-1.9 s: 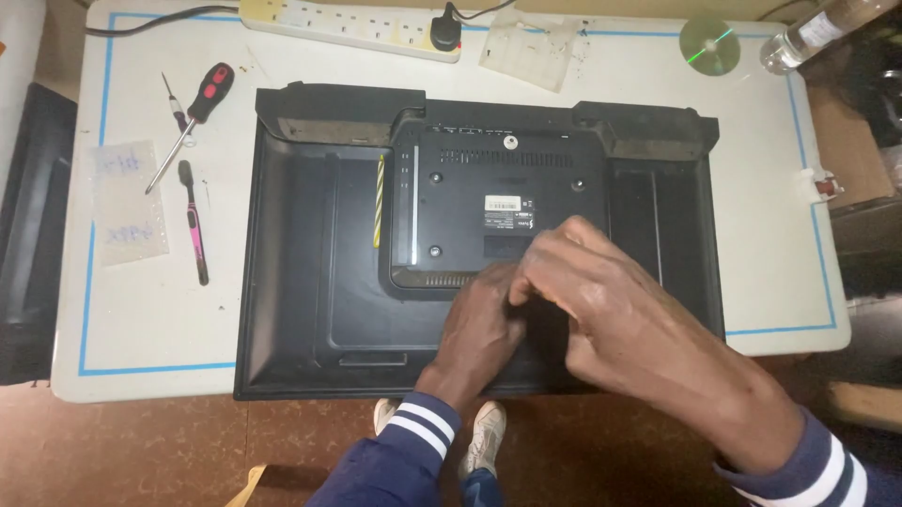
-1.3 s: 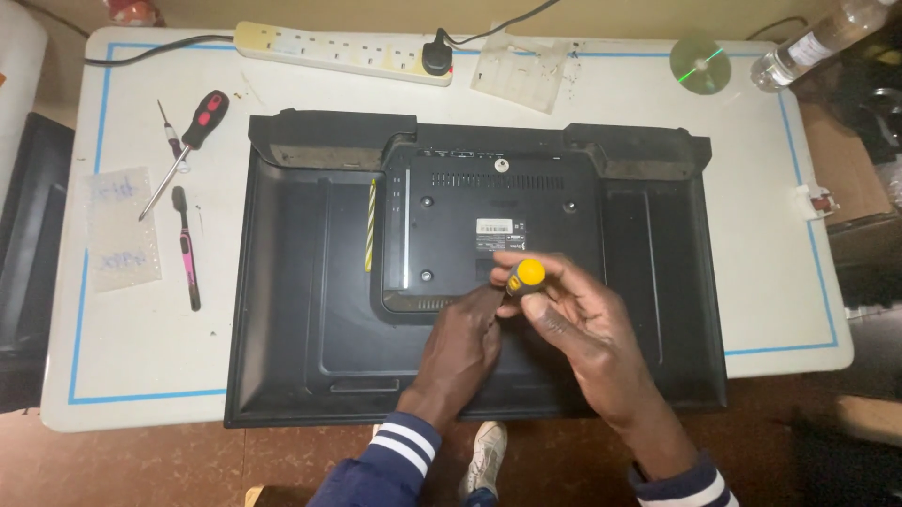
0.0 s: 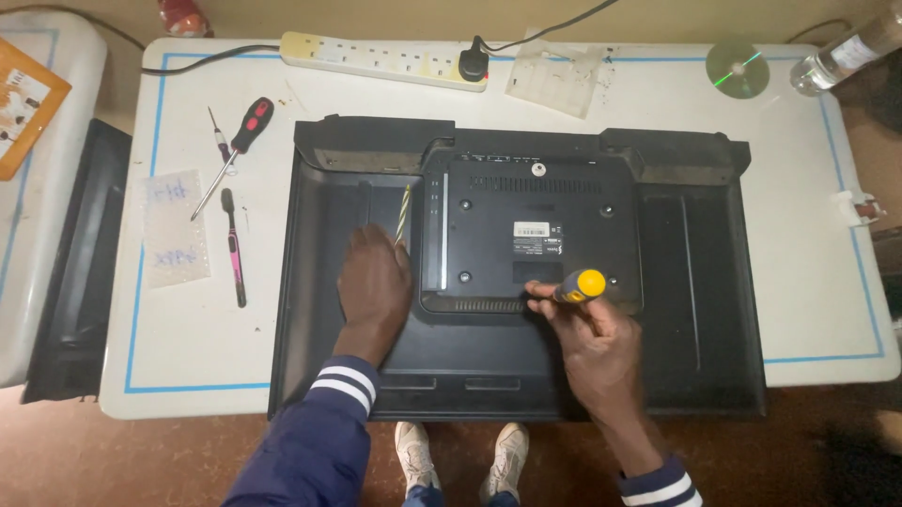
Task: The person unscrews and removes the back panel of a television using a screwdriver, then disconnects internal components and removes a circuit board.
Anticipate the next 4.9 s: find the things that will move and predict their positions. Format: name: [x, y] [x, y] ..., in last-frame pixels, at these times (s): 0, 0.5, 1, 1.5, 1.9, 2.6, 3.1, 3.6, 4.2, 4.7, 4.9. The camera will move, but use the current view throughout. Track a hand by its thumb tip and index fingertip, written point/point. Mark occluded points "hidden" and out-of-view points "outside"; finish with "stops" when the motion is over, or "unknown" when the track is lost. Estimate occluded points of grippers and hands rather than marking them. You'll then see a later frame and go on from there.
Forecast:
blue and yellow screwdriver: [569, 290] [613, 281] [645, 289] [741, 447] [742, 357] [752, 322] [616, 178] [542, 142] [506, 142] [489, 137] [488, 137]
yellow and black striped stick: [402, 225] [245, 307] [243, 324] stops
left hand: [399, 244]/[387, 249] [247, 324]/[264, 360] [408, 346]/[403, 337] [588, 391]/[591, 387] [521, 386]/[534, 369] [434, 260]/[408, 274] [459, 295]/[459, 304] [474, 318]/[460, 292] [473, 322]/[458, 294] stops
right hand: [544, 307]/[540, 291] [566, 302]/[575, 288] [583, 300]/[577, 294] [629, 420]/[625, 406] [710, 356]/[703, 349] [715, 322]/[722, 315] [597, 182]/[640, 143] [527, 136]/[567, 106] [502, 151]/[508, 125] [531, 136]/[487, 170] [468, 121]/[489, 121]

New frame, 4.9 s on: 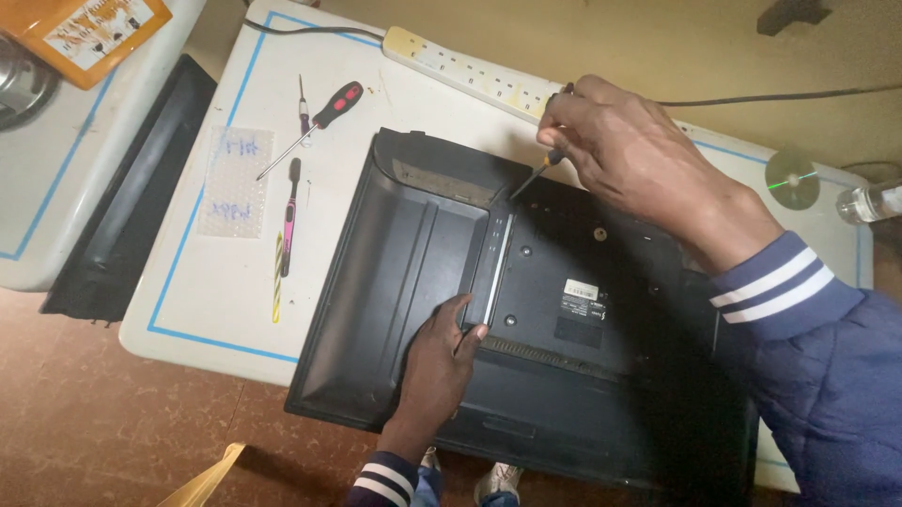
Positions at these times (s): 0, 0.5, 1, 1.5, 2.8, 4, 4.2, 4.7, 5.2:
blue and yellow screwdriver: [555, 155] [553, 136] [547, 121] [555, 130] [731, 239] [796, 227] [798, 226] [783, 226] [753, 201]
left hand: [481, 329]/[470, 296] [483, 325]/[470, 294] [493, 319]/[473, 294] [488, 324]/[471, 295] [553, 266]/[559, 273] [500, 299]/[505, 301] [501, 302]/[503, 306] [501, 301]/[507, 307] [519, 297]/[526, 303]
right hand: [543, 135]/[559, 140] [517, 156]/[541, 138] [520, 145]/[524, 141] [520, 157]/[527, 148] [647, 261]/[691, 242] [787, 227]/[822, 208] [789, 224]/[821, 210] [775, 228]/[805, 208] [761, 176]/[783, 202]

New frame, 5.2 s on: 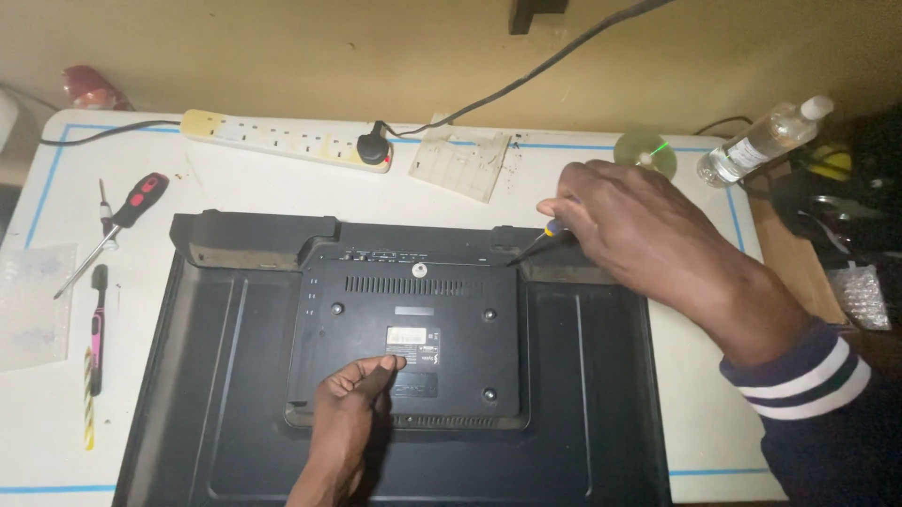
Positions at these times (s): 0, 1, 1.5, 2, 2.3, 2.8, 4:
blue and yellow screwdriver: [554, 227] [541, 233] [512, 213] [504, 214] [502, 214] [452, 223] [466, 223]
left hand: [393, 357]/[405, 360] [413, 358]/[419, 354] [422, 355]/[430, 353] [427, 359]/[434, 359] [417, 318]/[425, 315] [444, 266]/[437, 286] [443, 280]/[441, 282]
right hand: [549, 204]/[581, 221] [515, 249]/[528, 241] [484, 236]/[493, 230] [474, 232]/[486, 229] [473, 233]/[484, 227] [422, 229]/[437, 202] [434, 252]/[436, 243]

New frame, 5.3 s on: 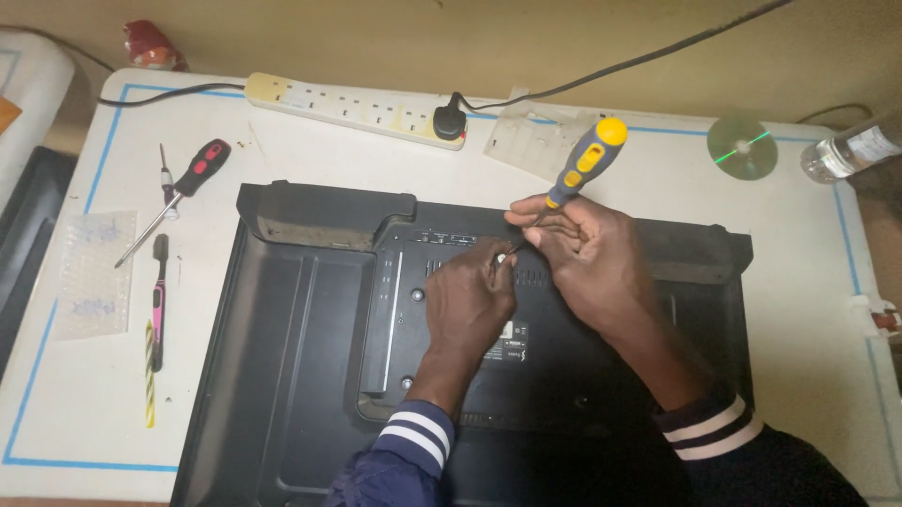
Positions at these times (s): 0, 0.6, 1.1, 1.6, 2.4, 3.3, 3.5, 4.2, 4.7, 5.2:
blue and yellow screwdriver: [564, 190] [722, 235] [686, 419] [677, 339] [710, 255] [617, 229] [542, 222] [543, 228] [560, 272] [479, 328]
left hand: [508, 260]/[511, 253] [511, 246]/[502, 254] [387, 369]/[384, 340] [436, 413]/[409, 375] [452, 403]/[428, 404] [448, 428]/[427, 381] [452, 408]/[443, 391] [466, 371]/[463, 341] [482, 346]/[484, 310] [468, 342]/[467, 336]
right hand: [527, 229]/[516, 207] [626, 248]/[624, 241] [631, 440]/[670, 465] [618, 370]/[633, 359] [653, 272]/[701, 283] [592, 256]/[582, 247] [516, 255]/[536, 260] [525, 258]/[525, 263] [516, 297]/[507, 295] [434, 344]/[469, 319]

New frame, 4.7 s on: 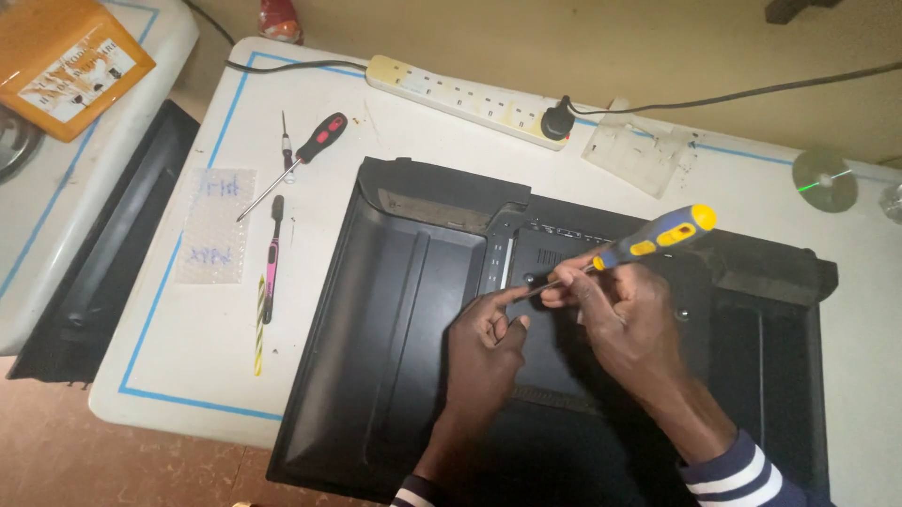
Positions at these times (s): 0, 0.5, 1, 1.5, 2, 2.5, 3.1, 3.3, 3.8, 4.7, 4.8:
blue and yellow screwdriver: [613, 255] [549, 287] [556, 266] [542, 286] [527, 259] [557, 271] [564, 254] [595, 264] [771, 302] [788, 261] [767, 268]
left hand: [525, 321]/[528, 289] [510, 316]/[508, 312] [497, 309]/[501, 306] [516, 310]/[518, 326] [504, 305]/[500, 315] [506, 315]/[514, 306] [514, 303]/[523, 312] [518, 308]/[522, 308] [466, 308]/[470, 303] [486, 413]/[439, 408] [495, 408]/[465, 400]
right hand: [570, 274]/[557, 273] [507, 296]/[541, 278] [575, 284]/[534, 255] [505, 304]/[529, 298] [504, 302]/[509, 305] [515, 296]/[529, 285] [516, 301]/[515, 271] [554, 287]/[516, 278] [761, 317]/[715, 360] [719, 289]/[748, 296] [711, 292]/[779, 306]

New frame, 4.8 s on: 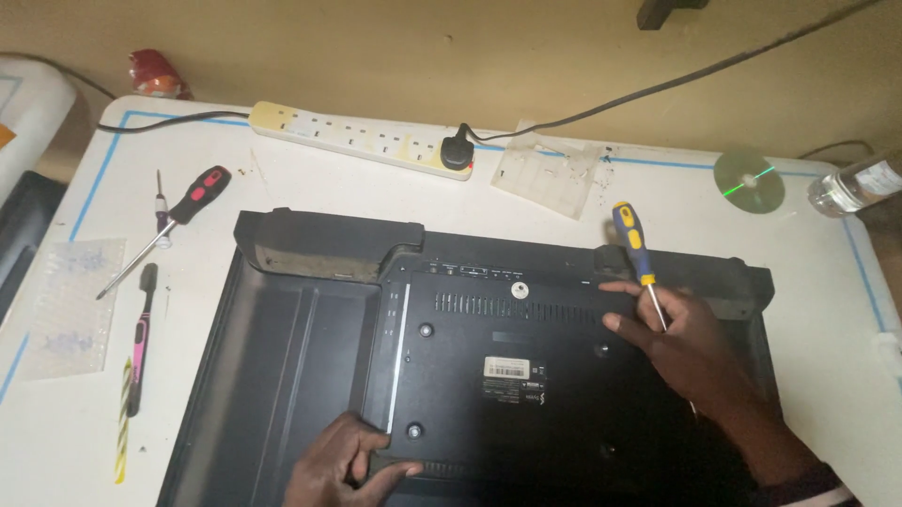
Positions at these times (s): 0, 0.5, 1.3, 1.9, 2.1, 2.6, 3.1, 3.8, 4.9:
blue and yellow screwdriver: [653, 293] [668, 281] [372, 439] [376, 434] [373, 437] [481, 266] [522, 239] [514, 246] [451, 250]
left hand: [416, 465]/[385, 461] [422, 461]/[392, 448] [376, 459]/[368, 415] [403, 460]/[399, 420] [400, 466]/[393, 421] [413, 462]/[389, 405] [414, 465]/[393, 386] [404, 307]/[412, 303] [392, 302]/[408, 299]
right hand: [609, 321]/[667, 330] [617, 314]/[673, 316] [417, 433]/[402, 446] [396, 452]/[400, 454] [396, 438]/[397, 454] [464, 284]/[468, 272] [505, 268]/[529, 285] [496, 280]/[495, 286] [448, 272]/[453, 293]

